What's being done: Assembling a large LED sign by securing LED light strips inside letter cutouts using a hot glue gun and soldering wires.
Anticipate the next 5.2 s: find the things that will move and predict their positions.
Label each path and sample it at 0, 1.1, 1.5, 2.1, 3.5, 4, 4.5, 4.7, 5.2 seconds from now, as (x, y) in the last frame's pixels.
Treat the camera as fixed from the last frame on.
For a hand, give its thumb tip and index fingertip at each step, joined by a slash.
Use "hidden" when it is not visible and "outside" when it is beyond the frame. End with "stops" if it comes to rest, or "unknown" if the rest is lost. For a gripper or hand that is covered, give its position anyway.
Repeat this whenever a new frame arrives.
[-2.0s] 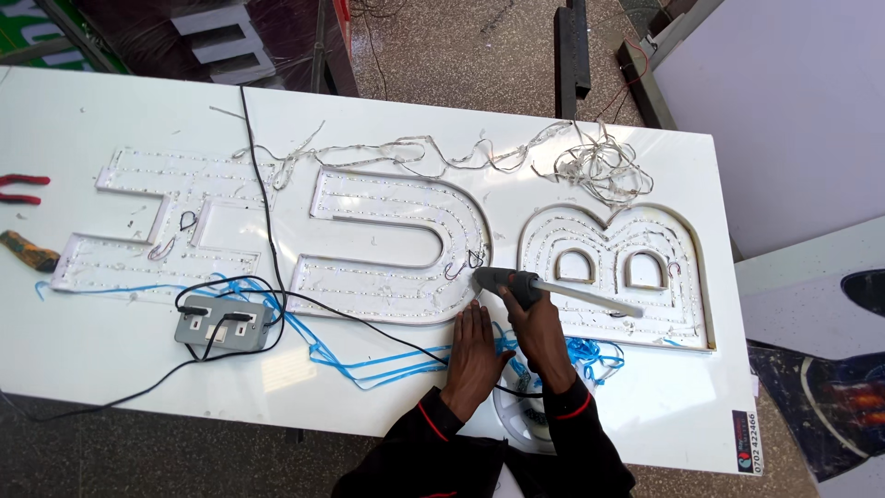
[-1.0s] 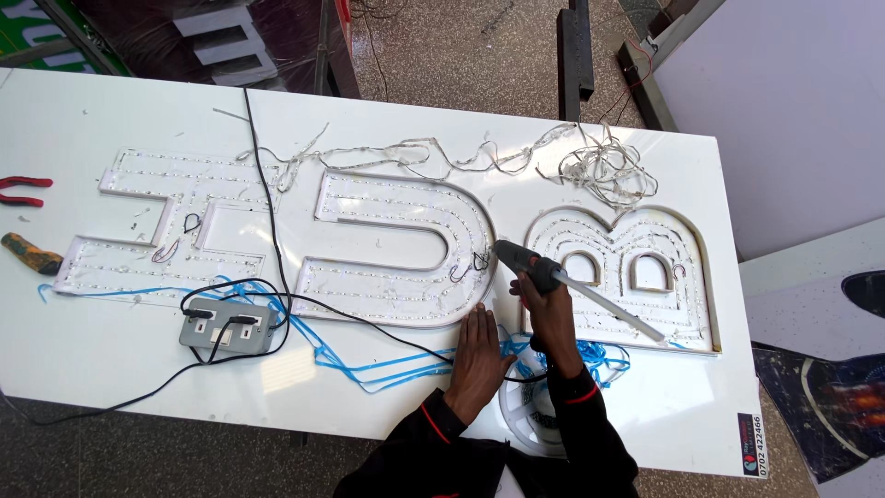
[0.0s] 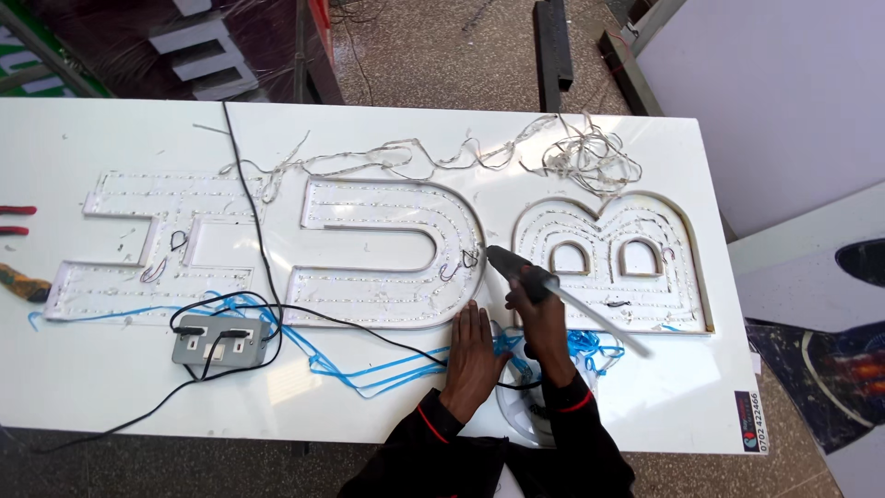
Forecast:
black hot glue gun: (520, 273) (599, 316) (595, 315) (595, 314) (312, 310) (312, 302) (330, 292) (332, 292) (338, 294)
grey power socket box: (220, 342) (220, 342) (220, 342) (220, 342) (220, 342) (220, 342) (220, 342) (221, 330) (248, 327)
left hand: (513, 352)/(484, 309) (574, 361)/(556, 333) (570, 366)/(555, 331) (564, 368)/(552, 330) (185, 365)/(199, 363) (158, 304)/(170, 288) (223, 333)/(224, 304) (232, 347)/(218, 327) (253, 359)/(246, 301)
right hand: (517, 282)/(524, 274) (596, 323)/(585, 338) (593, 323)/(583, 349) (596, 322)/(582, 326) (307, 330)/(302, 312) (307, 324)/(302, 308) (322, 318)/(323, 298) (325, 317)/(321, 307) (331, 323)/(330, 298)

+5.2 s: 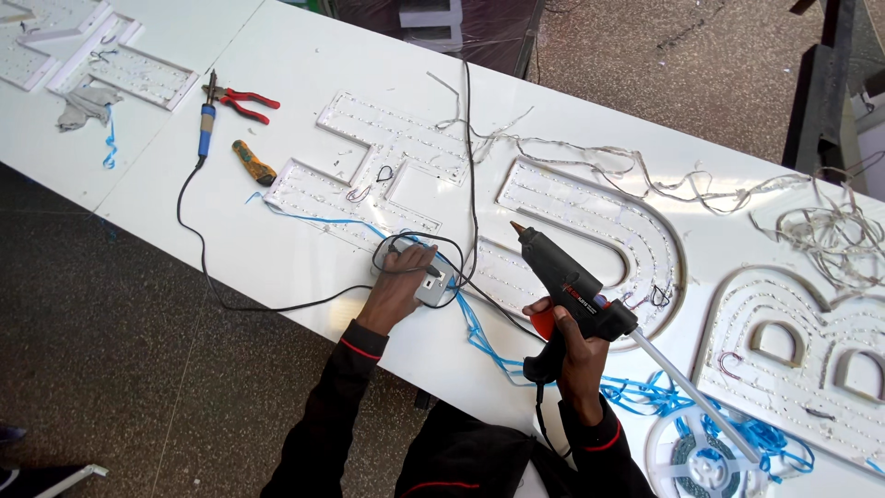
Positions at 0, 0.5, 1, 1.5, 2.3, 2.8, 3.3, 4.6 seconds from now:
black hot glue gun: (571, 286) (687, 310) (816, 373) (840, 382) (550, 294) (420, 222) (342, 168) (307, 84)
grey power socket box: (419, 273) (468, 278) (537, 281) (540, 289) (549, 283) stops
blue-handled soldering iron: (207, 120) (207, 120) (207, 120) (207, 120) (207, 120) (207, 120) (207, 120) (188, 60)
left hand: (418, 304)/(435, 250) (479, 311)/(488, 258) (547, 313)/(556, 264) (546, 310)/(560, 269) (504, 345)/(498, 307) (215, 316)/(220, 313) outside/(55, 192) (225, 91)/(223, 94)
right hand: (558, 312)/(556, 286) (665, 326)/(659, 313) (784, 381)/(780, 366) (809, 389)/(821, 371) (523, 325)/(518, 311) (388, 249)/(397, 224) (317, 197)/(328, 170) (278, 93)/(305, 92)

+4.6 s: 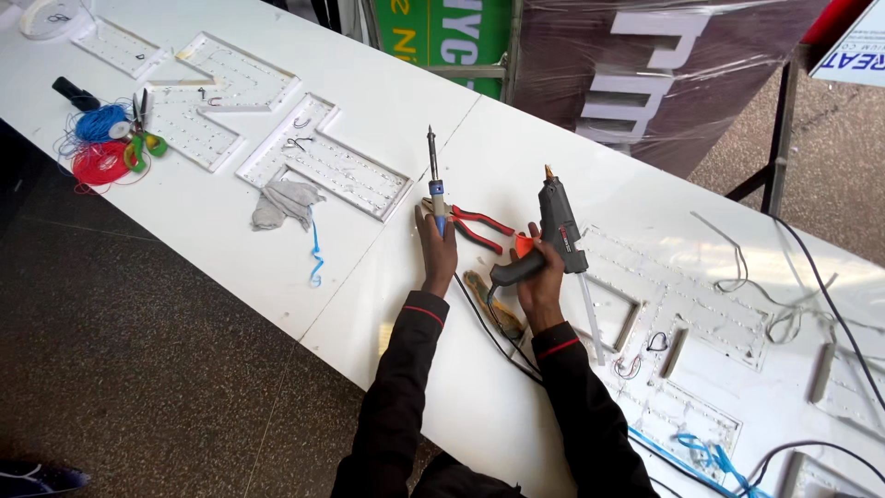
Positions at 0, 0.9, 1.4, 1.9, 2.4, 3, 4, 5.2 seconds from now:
black hot glue gun: (559, 228) (652, 272) (711, 309) (773, 345) (819, 414) outside outside outside
blue-handled soldering iron: (437, 196) (580, 199) (562, 206) (648, 208) (682, 255) (660, 285) (670, 314) (670, 314)
red-handled pliers: (473, 225) (561, 243) (565, 228) (634, 237) (624, 245) stops
left hand: (451, 219)/(441, 218) (570, 223)/(566, 221) (556, 259)/(541, 233) (613, 252)/(619, 225) (666, 295)/(667, 284) (667, 318)/(632, 292) outside outside
right hand: (533, 241)/(540, 228) (618, 273)/(632, 260) (673, 306)/(685, 293) (727, 334)/(742, 320) (766, 401)/(778, 386) outside outside outside

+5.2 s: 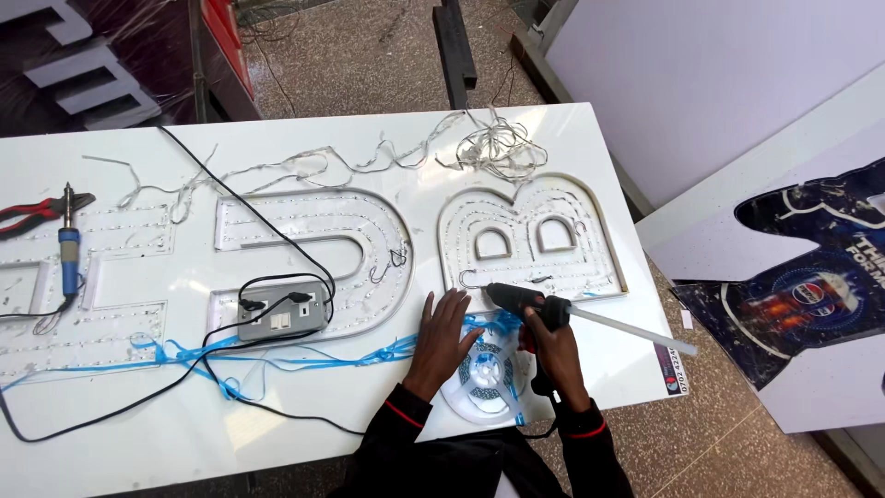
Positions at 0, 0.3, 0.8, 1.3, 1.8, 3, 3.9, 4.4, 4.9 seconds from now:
black hot glue gun: (528, 303) (529, 301) (531, 301) (528, 300) (529, 286) (507, 304) (501, 315) (501, 314) (508, 317)
left hand: (486, 330)/(471, 299) (492, 320)/(473, 289) (495, 322)/(473, 287) (495, 322)/(473, 287) (489, 315)/(466, 282) (455, 302)/(453, 292) stops
right hand: (524, 309)/(518, 332) (529, 304)/(518, 318) (531, 303)/(524, 323) (530, 304)/(521, 316) (525, 292)/(515, 303) (510, 311)/(501, 323) (506, 323)/(502, 328) (508, 321)/(507, 321) (508, 325)/(506, 333)

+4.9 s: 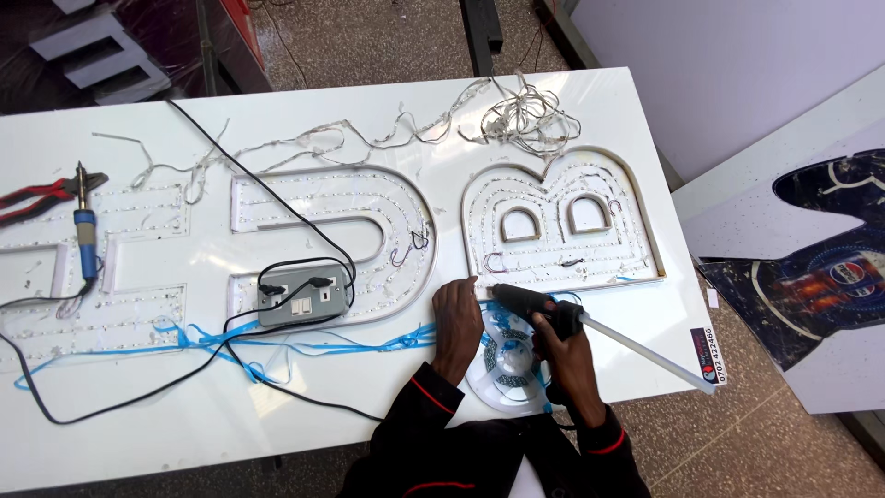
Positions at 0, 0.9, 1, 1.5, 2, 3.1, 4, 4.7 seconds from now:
black hot glue gun: (536, 307) (583, 294) (579, 287) (570, 273) (609, 288) (655, 285) (649, 272) (652, 278)
left hand: (472, 293)/(477, 279) (486, 300)/(484, 287) (504, 307)/(499, 290) (533, 340)/(533, 316) (535, 343)/(540, 332) (576, 332)/(571, 305) (605, 309)/(593, 295) (602, 317)/(594, 301)
right hand: (536, 316)/(533, 323) (584, 299)/(577, 300) (580, 292)/(571, 296) (569, 278)/(563, 296) (609, 292)/(599, 291) (655, 294)/(639, 292) (655, 277)/(642, 282) (658, 281)/(644, 285)

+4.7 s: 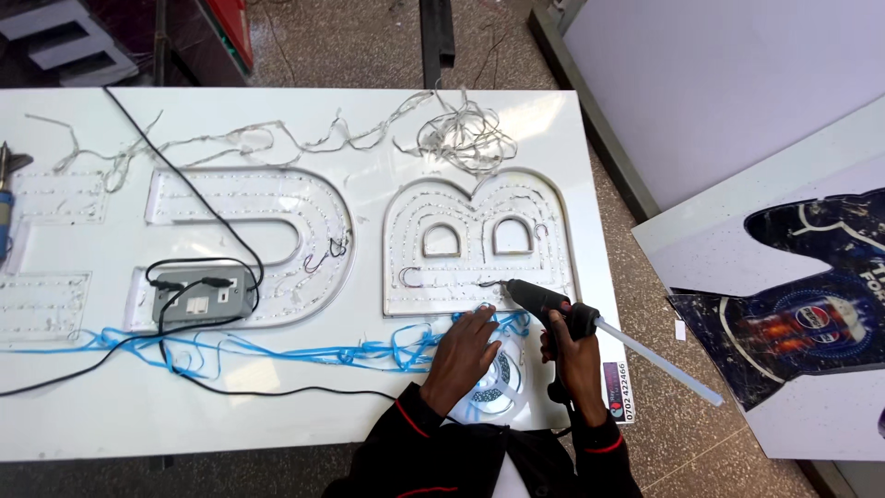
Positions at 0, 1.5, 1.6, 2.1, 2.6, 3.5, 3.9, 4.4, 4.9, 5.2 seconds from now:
black hot glue gun: (550, 306) (518, 305) (549, 297) (555, 317) (553, 318) (541, 296) (528, 285) stops
left hand: (501, 341)/(498, 324) (517, 355)/(534, 347) (500, 332)/(504, 321) (482, 333)/(486, 325) (479, 334)/(485, 329) (464, 275)/(468, 269) (469, 247)/(482, 241) (478, 249)/(478, 242) (484, 252)/(481, 241) (484, 252)/(480, 239)
right hand: (553, 309)/(545, 313) (539, 336)/(532, 306) (533, 312)/(528, 318) (557, 321)/(548, 328) (553, 323)/(544, 323) (536, 303)/(535, 297) (525, 295)/(525, 284) (526, 293)/(525, 282) stops

